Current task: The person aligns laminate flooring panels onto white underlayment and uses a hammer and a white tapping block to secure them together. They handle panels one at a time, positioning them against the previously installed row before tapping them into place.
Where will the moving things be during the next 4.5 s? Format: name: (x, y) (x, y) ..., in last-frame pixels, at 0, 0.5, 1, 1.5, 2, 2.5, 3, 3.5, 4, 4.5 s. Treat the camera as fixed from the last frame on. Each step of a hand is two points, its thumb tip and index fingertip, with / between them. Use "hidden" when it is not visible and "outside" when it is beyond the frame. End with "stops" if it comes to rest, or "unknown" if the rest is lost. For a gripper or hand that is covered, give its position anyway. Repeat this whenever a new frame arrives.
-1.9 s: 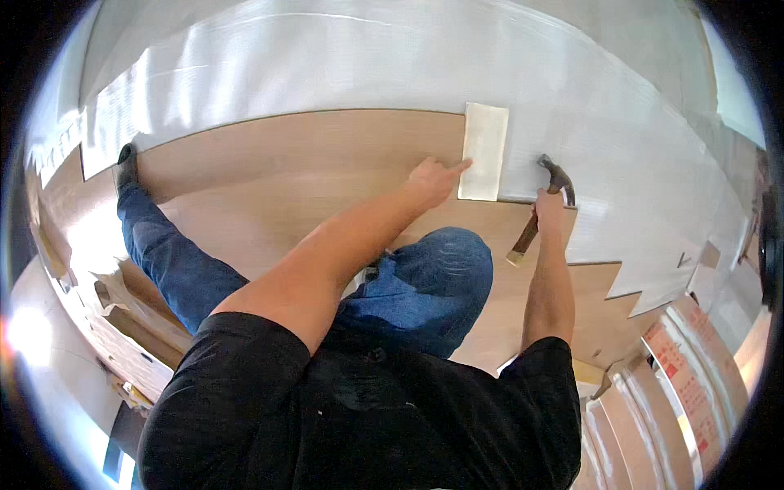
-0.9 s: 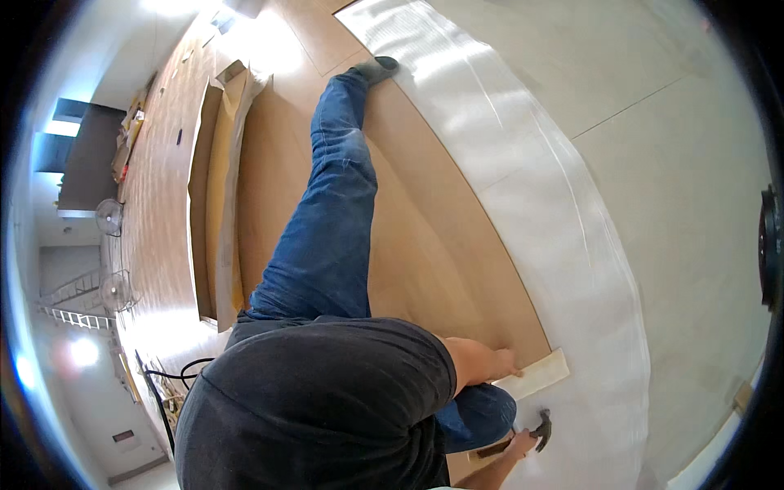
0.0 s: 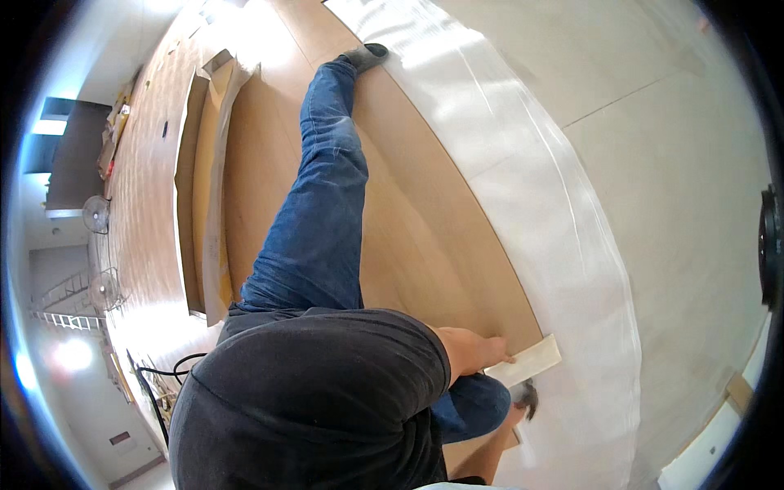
claw hammer with wooden handle: (524, 403) (524, 403) (536, 381) (522, 320) hidden hidden hidden (431, 235) stops
white rectangular tapping block: (526, 361) (526, 361) (536, 355) (492, 298) (426, 218) (424, 216) stops
light brown laminate panel: (206, 184) (206, 184) (206, 184) (206, 184) (204, 148) (217, 154) (197, 127) outside outside (394, 45)
left hand: (506, 364)/(512, 358) (509, 363)/(504, 347) (328, 141)/(344, 132) (210, 222)/(209, 213) (223, 143)/(221, 151) (234, 169)/(224, 155) (192, 152)/(193, 144) outside outside (419, 22)/(406, 27)
right hand: (516, 406)/(521, 405) (511, 397)/(514, 395) (531, 367)/(533, 366) (500, 314)/(516, 306) (459, 297)/(478, 289) (474, 277)/(492, 266) (516, 150)/(526, 140) outside outside/(461, 11) (460, 77)/(475, 96)

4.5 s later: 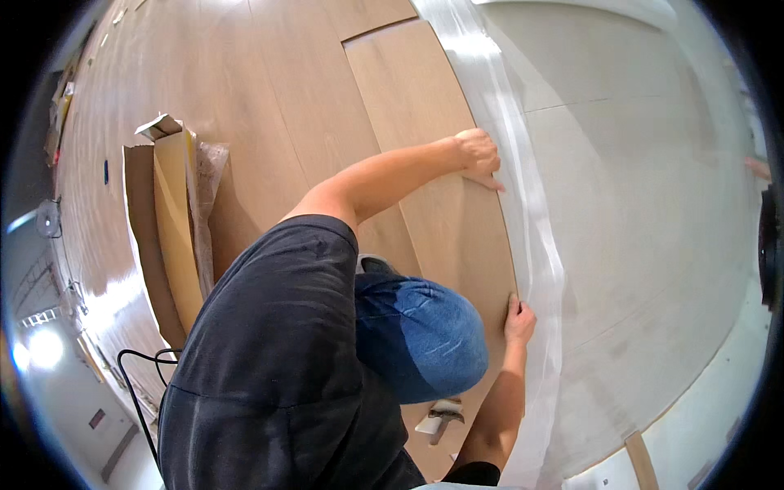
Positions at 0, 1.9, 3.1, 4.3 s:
claw hammer with wooden handle: (442, 423) hidden (435, 414) (499, 292)
white rectangular tapping block: (437, 419) hidden (450, 413) (503, 123)
light brown laminate panel: (451, 208) (488, 263) (453, 208) (453, 208)
left hand: (501, 190)/(475, 170) (473, 121)/(455, 109) (442, 256)/(447, 251) (515, 73)/(512, 70)
right hand: (512, 294)/(515, 312) (515, 311)/(513, 323) (422, 407)/(439, 409) (488, 304)/(495, 309)

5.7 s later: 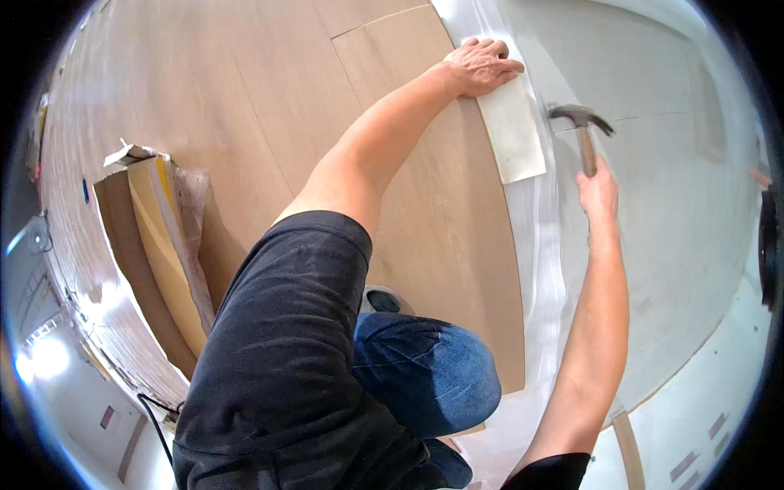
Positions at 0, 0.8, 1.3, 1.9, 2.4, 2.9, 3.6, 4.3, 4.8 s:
claw hammer with wooden handle: (587, 149) (588, 326) (577, 331) (565, 337) (526, 322) (524, 324) (481, 383) (507, 373) (499, 407)
white rectangular tapping block: (510, 122) (532, 291) (530, 310) (533, 300) (530, 302) (538, 309) (493, 382) (511, 376) (506, 381)
long open cardboard flooring box: (157, 251) (157, 251) (157, 251) (157, 251) (165, 293) (213, 404) (215, 388) stops
left hand: (514, 74)/(520, 70) (523, 271)/(545, 252) (518, 299)/(547, 281) (487, 289)/(502, 286) (222, 294)/(207, 278) (250, 350)/(232, 321) (466, 353)/(490, 343) (475, 355)/(495, 345) (482, 378)/(486, 374)
right hand: (583, 175)/(593, 153) (584, 338)/(592, 338) (587, 339)/(587, 333) (555, 336)/(564, 337) (519, 326)/(529, 321) (521, 329)/(532, 325) (475, 386)/(480, 386) (503, 374)/(501, 376) (500, 402)/(498, 402)

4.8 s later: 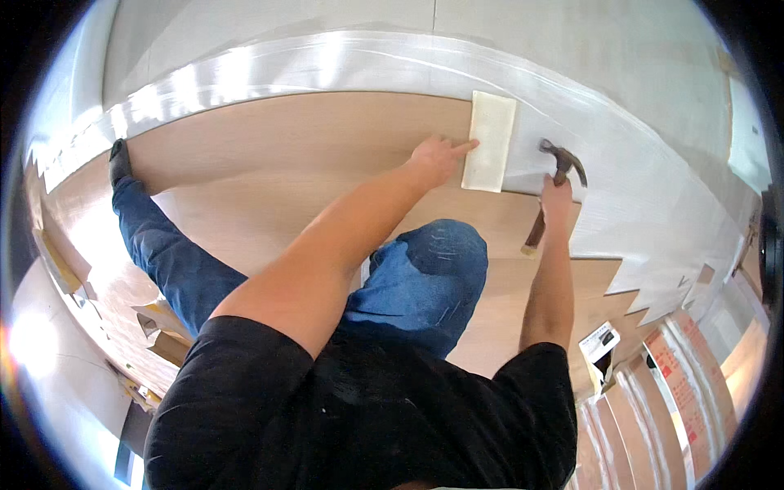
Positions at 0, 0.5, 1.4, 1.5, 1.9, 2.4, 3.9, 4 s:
claw hammer with wooden handle: (555, 184) (540, 191) (560, 195) (564, 194) (573, 197) (537, 175) hidden hidden
long open cardboard flooring box: (163, 333) (163, 333) (163, 333) (163, 333) (163, 333) (163, 333) (156, 345) (147, 348)
left hand: (448, 168)/(457, 160) (481, 146)/(468, 155) (489, 146)/(464, 144) (493, 153)/(471, 144) (488, 143)/(470, 145) (427, 160)/(426, 153) (153, 315)/(158, 316) (139, 314)/(144, 315)
right hand: (545, 175)/(549, 179) (534, 186)/(537, 182) (545, 193)/(552, 194) (550, 190)/(549, 195) (562, 191)/(560, 195) (524, 176)/(529, 173) (252, 128)/(265, 106) (239, 128)/(252, 107)

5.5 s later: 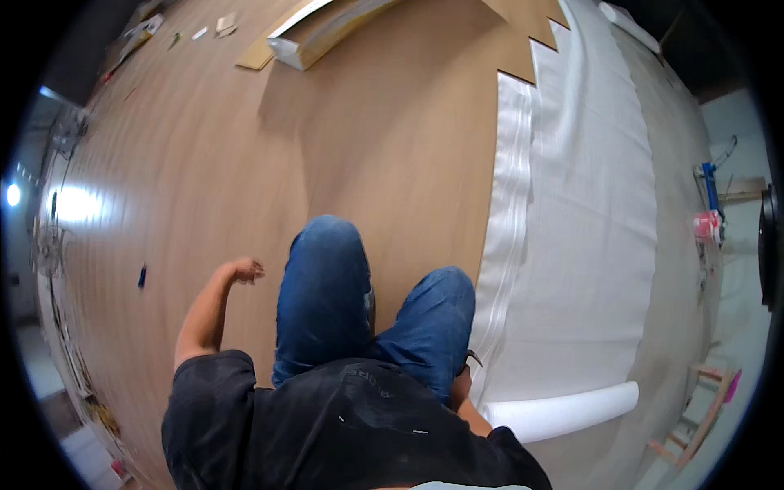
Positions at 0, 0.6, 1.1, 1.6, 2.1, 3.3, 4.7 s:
claw hammer with wooden handle: (469, 360) hidden hidden hidden (532, 348) hidden hidden
long open cardboard flooring box: (337, 18) outside outside (345, 11) (370, 20) (393, 18) (393, 18)
light brown laminate panel: hidden outside outside outside outside (378, 39) outside
left hand: (264, 270)/(264, 268) (337, 48)/(339, 49) (339, 26)/(333, 15) (341, 44)/(341, 47) (399, 78)/(394, 81) (350, 80)/(332, 87) (413, 85)/(425, 66)
right hand: (451, 369)/(457, 367) (447, 343)/(449, 344) (456, 351)/(457, 351) (507, 345)/(504, 347) (539, 312)/(535, 311) (510, 331)/(505, 331) (482, 140)/(479, 141)

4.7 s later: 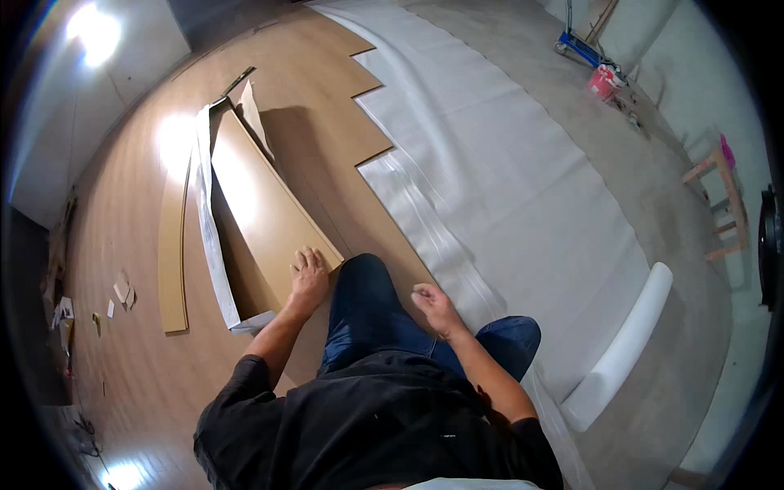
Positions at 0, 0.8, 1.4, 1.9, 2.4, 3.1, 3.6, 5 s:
light brown laminate panel: (263, 190) (410, 272) (425, 285) (605, 299) (530, 206) (493, 159) (494, 160) (510, 194)
roll of white foam underlayment: (625, 349) (625, 349) (625, 349) (625, 349) (625, 349) (586, 420) (586, 434) (634, 298)
left hand: (320, 276)/(314, 250) (298, 203)/(317, 209) (382, 197)/(402, 198) unknown
right hand: (420, 297)/(416, 292) (496, 346)/(500, 332) (559, 372)/(558, 355) (639, 264)/(636, 257) (667, 288)/(671, 288) (585, 421)/(574, 432) (591, 449)/(586, 450) (564, 227)/(565, 245)

